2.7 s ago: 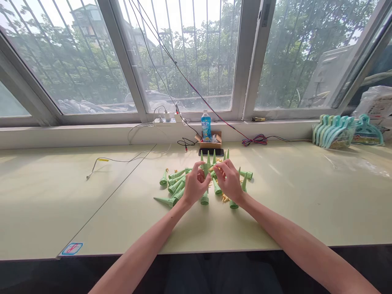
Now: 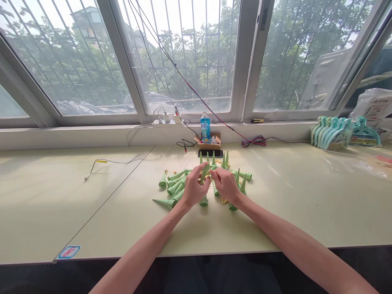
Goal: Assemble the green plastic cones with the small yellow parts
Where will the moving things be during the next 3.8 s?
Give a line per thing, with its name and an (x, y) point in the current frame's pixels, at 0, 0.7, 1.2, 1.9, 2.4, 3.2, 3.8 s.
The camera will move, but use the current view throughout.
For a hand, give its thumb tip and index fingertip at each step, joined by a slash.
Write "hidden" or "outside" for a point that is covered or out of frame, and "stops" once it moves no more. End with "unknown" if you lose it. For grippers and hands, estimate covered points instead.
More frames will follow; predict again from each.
left hand: (209, 177)/(210, 164) (207, 177)/(209, 163) (211, 177)/(210, 162) (196, 165)/(206, 182) unknown
right hand: (211, 171)/(216, 182) (210, 172)/(211, 178) (211, 171)/(215, 180) (212, 172)/(209, 176) (213, 171)/(211, 177) (214, 169)/(219, 179) (213, 170)/(213, 177)

